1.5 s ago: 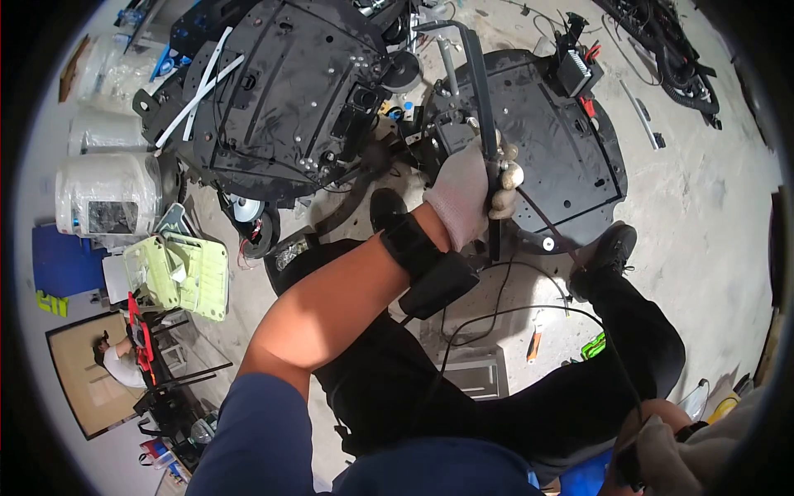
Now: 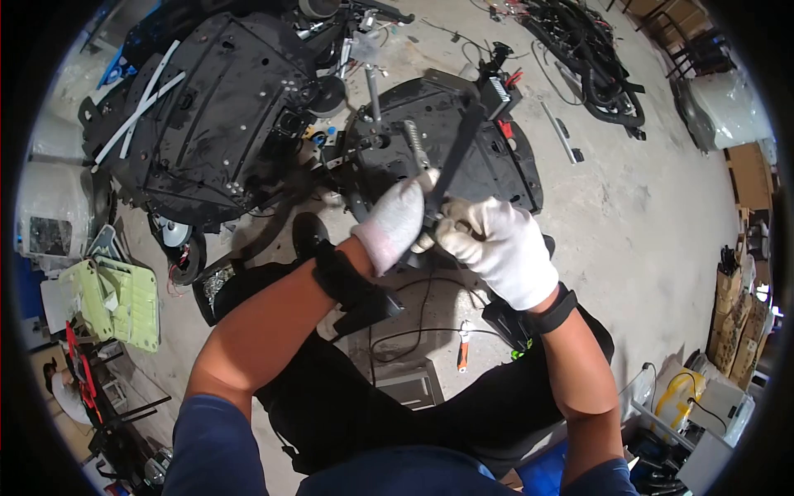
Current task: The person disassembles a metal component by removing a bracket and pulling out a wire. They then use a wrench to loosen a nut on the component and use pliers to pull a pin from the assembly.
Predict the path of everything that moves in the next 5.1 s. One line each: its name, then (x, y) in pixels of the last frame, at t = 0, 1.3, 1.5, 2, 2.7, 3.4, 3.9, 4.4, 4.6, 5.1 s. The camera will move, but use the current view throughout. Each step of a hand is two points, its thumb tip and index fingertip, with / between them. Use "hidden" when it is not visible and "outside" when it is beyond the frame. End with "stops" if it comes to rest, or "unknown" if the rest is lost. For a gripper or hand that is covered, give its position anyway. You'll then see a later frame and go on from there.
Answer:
black bent metal bar: (452, 164) (432, 167) (424, 167) (398, 146) (384, 146) (390, 145) (411, 157) (427, 149) (428, 161) (451, 201)
metal spring rod with bracket: (417, 146) hidden hidden hidden (409, 130) (423, 144) (441, 146) (438, 160) (447, 180) (454, 231)
black control cable: hidden (456, 263) (445, 266) (398, 291) (411, 286) stops
left hand: (429, 175)/(443, 198) (431, 163)/(438, 195) (423, 160)/(434, 190) (400, 143)/(421, 172) (401, 140)/(419, 163) (410, 145)/(430, 166) (429, 150)/(440, 172) (437, 178)/(444, 204) (439, 186)/(449, 220) (442, 201)/(454, 250)
right hand: (444, 237)/(465, 238) (470, 213)/(471, 211) (437, 260)/(439, 275) (471, 301)/(473, 307) (472, 338)/(472, 346) (463, 328)/(458, 337) (495, 356)/(486, 355) (477, 254)/(477, 246) (493, 201)/(497, 155) (471, 239)/(472, 222)

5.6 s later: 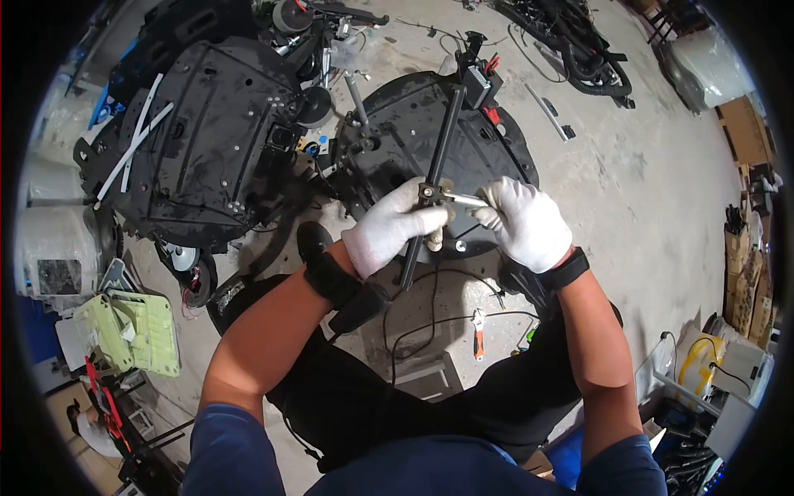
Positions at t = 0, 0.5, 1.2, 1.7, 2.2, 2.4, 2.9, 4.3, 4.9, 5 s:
black bent metal bar: (437, 167) (435, 159) (450, 137) (461, 143) (463, 141) stops
left hand: (435, 207)/(452, 198) (441, 210)/(448, 197) (442, 190)/(432, 170) (436, 184)/(434, 166) (436, 183)/(435, 164) (436, 184)/(435, 165) (434, 180)/(432, 162) (432, 182)/(435, 163) (439, 180)/(438, 164) (440, 181)/(439, 164)
right hand: (480, 213)/(491, 203) (464, 218)/(478, 209) (445, 178)/(463, 189) (440, 181)/(465, 194) (442, 181)/(465, 198) (440, 180)/(462, 196) (439, 181)/(459, 194) (437, 179)/(467, 192) (443, 179)/(464, 184) (443, 177)/(466, 186)

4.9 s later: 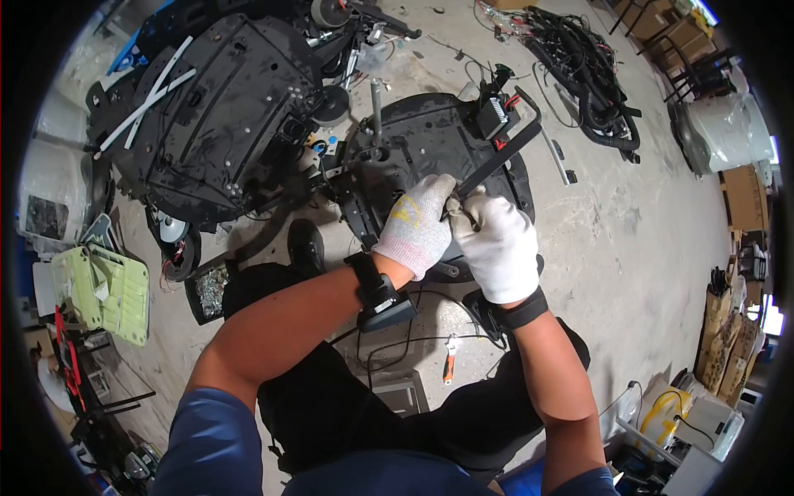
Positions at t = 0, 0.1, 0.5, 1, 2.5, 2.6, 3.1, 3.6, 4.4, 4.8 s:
left hand: (450, 206)/(452, 190) (451, 207)/(453, 191) (454, 214)/(455, 196) (461, 189)/(468, 212) (468, 193)/(469, 195) (469, 195)/(472, 194) (463, 191)/(466, 196) (459, 193)/(464, 195) stops
right hand: (457, 207)/(475, 215) (457, 205)/(477, 217) (459, 209)/(476, 225) (472, 211)/(483, 219) (488, 188)/(465, 226) (486, 189)/(464, 226) (482, 191)/(463, 222) (476, 196)/(464, 221) (486, 187)/(465, 225) (469, 196)/(458, 217)

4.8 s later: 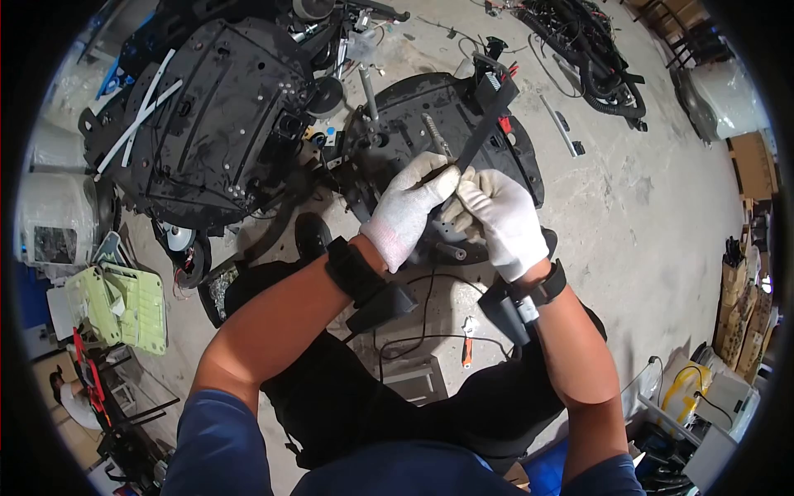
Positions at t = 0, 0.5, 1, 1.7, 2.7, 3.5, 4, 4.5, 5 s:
black bent metal bar: (470, 150) (471, 148) (453, 134) (428, 149) (330, 137) (167, 201) (101, 370) (138, 373) (124, 360)
metal spring rod with bracket: (438, 140) (439, 137) (434, 139) (442, 163) (356, 137) (188, 205) (104, 358) (149, 375) (149, 347)
left hand: (450, 172)/(459, 171) (448, 171)/(452, 168) (441, 153)/(454, 165) (420, 153)/(444, 151) (320, 145)/(350, 144) (162, 222)/(190, 208) (101, 381)/(105, 359) (137, 383)/(144, 370) (120, 362)/(132, 358)
right hand: (465, 175)/(456, 198) (483, 161)/(463, 187) (476, 163)/(453, 183) (483, 167)/(463, 168) (420, 288)/(427, 288) (389, 289)/(382, 285) (216, 283)/(228, 280) (138, 313)/(131, 299) (170, 327)/(161, 311)

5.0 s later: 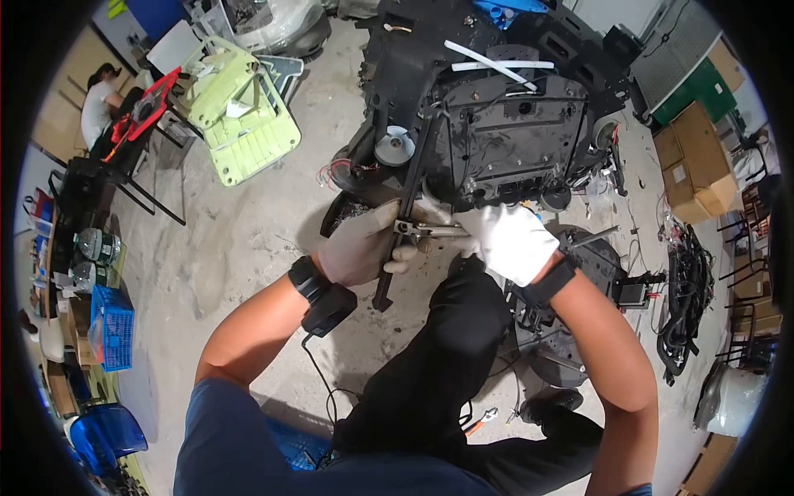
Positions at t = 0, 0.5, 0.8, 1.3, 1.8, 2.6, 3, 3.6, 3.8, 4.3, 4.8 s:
black bent metal bar: (407, 205) (412, 227) (387, 222) (364, 241) (379, 131) hidden hidden hidden hidden hidden hidden
metal spring rod with bracket: (438, 231) (552, 220) (585, 246) (608, 291) (618, 320) (603, 359) (631, 372) (630, 364) (624, 356) stops
left hand: (398, 197)/(423, 216) (411, 218)/(433, 210) (398, 231)/(403, 215) (369, 241)/(372, 236) (393, 135)/(381, 130) (465, 149)/(468, 135) (731, 302)/(709, 269) (630, 361)/(634, 356) (627, 350)/(632, 341) (624, 354)/(628, 348) (623, 358)/(631, 350)
right hand: (466, 243)/(467, 222) (548, 240)/(535, 242) (580, 259)/(568, 270) (605, 296)/(594, 307) (617, 322)/(601, 336) (600, 369)/(583, 373) (625, 382)/(611, 381) (626, 376)/(615, 378) (622, 368)/(610, 361) (619, 374)/(606, 367) (613, 369)/(607, 357)

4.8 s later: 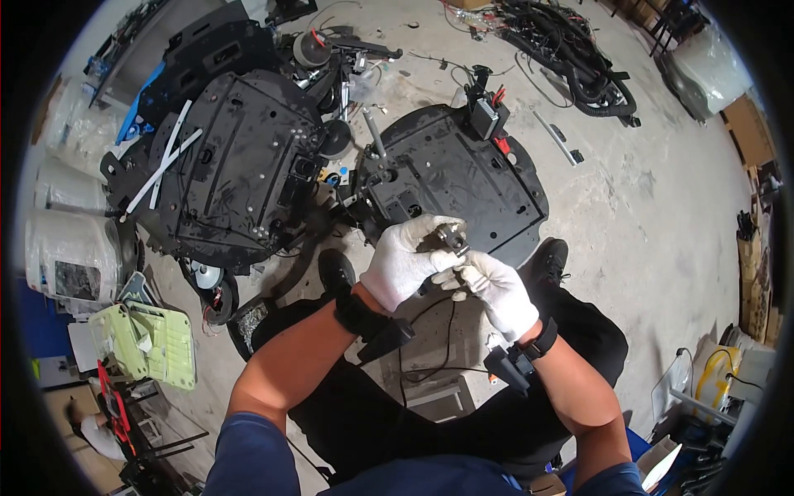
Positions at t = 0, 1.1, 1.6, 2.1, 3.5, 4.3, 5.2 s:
metal spring rod with bracket: (455, 246) (452, 245) (445, 244) (446, 252) (472, 249) (458, 255) (455, 264)
left hand: (454, 253)/(459, 230) (440, 237)/(446, 202) (424, 220)/(437, 209) (424, 220)/(442, 218) (451, 252)/(461, 241) (455, 233)/(460, 230) (456, 233)/(468, 225)
right hand: (464, 271)/(447, 263) (463, 278)/(440, 288) (468, 278)/(442, 294) (467, 280)/(442, 296) (480, 251)/(471, 257) (474, 253)/(480, 245) (467, 250)/(476, 245)

